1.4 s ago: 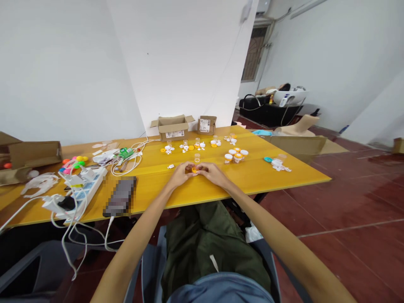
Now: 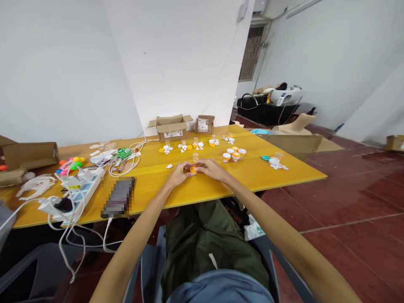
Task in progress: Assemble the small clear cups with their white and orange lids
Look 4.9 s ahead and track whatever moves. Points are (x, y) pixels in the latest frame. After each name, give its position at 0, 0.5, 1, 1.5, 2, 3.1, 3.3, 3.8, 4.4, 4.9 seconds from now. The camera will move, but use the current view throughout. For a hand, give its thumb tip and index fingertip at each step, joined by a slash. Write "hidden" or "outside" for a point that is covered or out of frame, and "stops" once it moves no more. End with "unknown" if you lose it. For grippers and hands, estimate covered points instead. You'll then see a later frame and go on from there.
right hand: (193, 170)/(190, 169) (192, 171)/(191, 171) (191, 171)/(191, 171) (191, 171)/(191, 171) (188, 170)/(191, 168) stops

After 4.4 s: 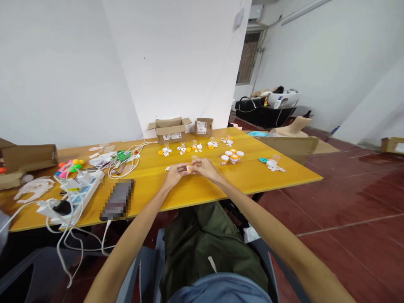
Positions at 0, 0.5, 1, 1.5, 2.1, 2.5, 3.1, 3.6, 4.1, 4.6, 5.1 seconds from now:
small white plastic piece: (167, 168) (167, 168) (167, 168) (167, 168) (167, 168) (167, 168) (167, 168) (167, 168) (167, 168) (170, 167) (191, 165)
left hand: (193, 173)/(192, 167) (193, 173)/(191, 167) (193, 173)/(191, 168) (194, 175)/(191, 169) (192, 176)/(189, 169) (191, 176)/(188, 169) (190, 176)/(189, 170) (191, 177)/(188, 171) (165, 162)/(167, 158) (161, 163)/(161, 159) (192, 176)/(189, 169)
right hand: (184, 171)/(189, 168) (185, 170)/(189, 167) (185, 169)/(190, 167) (184, 172)/(188, 170) (185, 173)/(186, 172) (187, 173)/(186, 171) (184, 173)/(184, 172) (188, 162)/(186, 164) (179, 163)/(177, 164) (172, 168)/(170, 171) (191, 165)/(188, 166)

